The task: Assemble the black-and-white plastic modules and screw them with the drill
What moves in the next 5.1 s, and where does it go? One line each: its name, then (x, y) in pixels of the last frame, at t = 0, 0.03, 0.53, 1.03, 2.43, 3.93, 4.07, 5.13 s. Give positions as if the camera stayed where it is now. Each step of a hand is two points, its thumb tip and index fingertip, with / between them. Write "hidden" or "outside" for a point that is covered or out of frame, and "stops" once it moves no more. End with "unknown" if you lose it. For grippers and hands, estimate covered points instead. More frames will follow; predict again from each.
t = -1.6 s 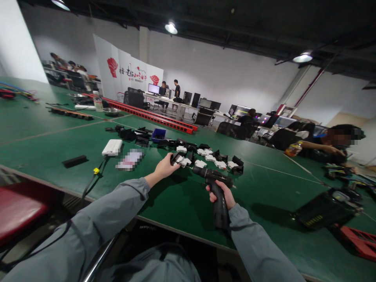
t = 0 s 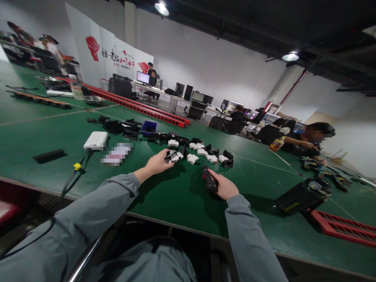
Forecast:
black cordless drill: (210, 181) (210, 181) (211, 184) (211, 185) (220, 187) stops
black-and-white plastic module: (172, 157) (172, 157) (163, 153) (156, 149) stops
black-and-white plastic module: (180, 154) (180, 154) (180, 154) (180, 154) (180, 154) (183, 159) (182, 160) (183, 165)
black plastic cover: hidden hidden hidden hidden hidden (170, 153) (172, 154) (173, 160)
left hand: (174, 163)/(171, 151) (174, 164)/(171, 151) (165, 160)/(161, 147) (156, 153)/(155, 143) (176, 156)/(180, 150) (169, 147)/(167, 151) (170, 149)/(168, 152) (176, 156)/(175, 153)
right hand: (213, 186)/(210, 169) (212, 187)/(209, 170) (213, 193)/(210, 172) (218, 195)/(213, 172) (182, 170)/(185, 163) (176, 168)/(179, 159) (174, 170)/(176, 162) (173, 169)/(180, 155)

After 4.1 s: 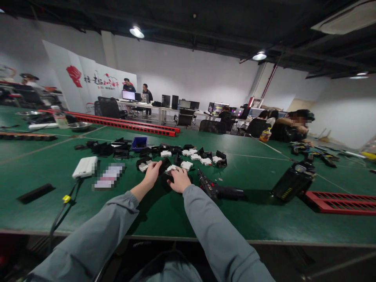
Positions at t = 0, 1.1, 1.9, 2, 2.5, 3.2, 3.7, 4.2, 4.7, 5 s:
black-and-white plastic module: (171, 170) (172, 175) (173, 171) (173, 171) (170, 175) (156, 167) (164, 168) (163, 168) (170, 170) (171, 171)
black plastic cover: (164, 165) (166, 171) (167, 171) (167, 170) (166, 173) hidden hidden hidden hidden hidden
left hand: (161, 161)/(160, 164) (168, 167)/(167, 164) (167, 168)/(168, 166) (167, 168)/(168, 166) (169, 167)/(170, 169) (157, 160)/(162, 164) (165, 163)/(167, 168) (165, 164)/(167, 168) (174, 177)/(173, 169) (175, 178)/(173, 170)
right hand: (169, 181)/(169, 173) (167, 181)/(172, 165) (169, 176)/(174, 161) (168, 176)/(174, 161) (166, 177)/(172, 160) (178, 175)/(180, 165) (180, 177)/(179, 175) (182, 166)/(182, 172) (175, 169)/(176, 171) (173, 172)/(175, 173)

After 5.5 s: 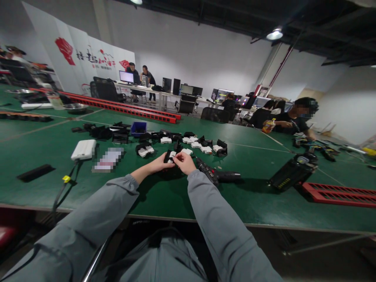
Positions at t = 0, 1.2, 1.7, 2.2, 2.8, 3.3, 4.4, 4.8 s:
black-and-white plastic module: (171, 157) (171, 156) (162, 153) (166, 153) (170, 155) stops
left hand: (175, 165)/(174, 156) (172, 160)/(172, 154) (162, 151)/(164, 152) (166, 153)/(167, 153) (170, 157)/(170, 155) stops

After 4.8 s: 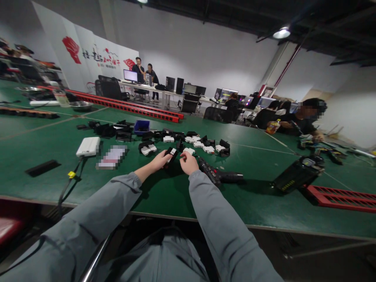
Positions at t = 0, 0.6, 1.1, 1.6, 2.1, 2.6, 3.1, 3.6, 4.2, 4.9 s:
right hand: (181, 158)/(180, 156) (179, 164)/(180, 163) (179, 154)/(179, 156) (175, 158)/(175, 159) (175, 160)/(174, 161) (175, 161)/(175, 161) (175, 161)/(175, 162) (175, 161)/(175, 161) (182, 151)/(181, 158) (174, 157)/(176, 161)

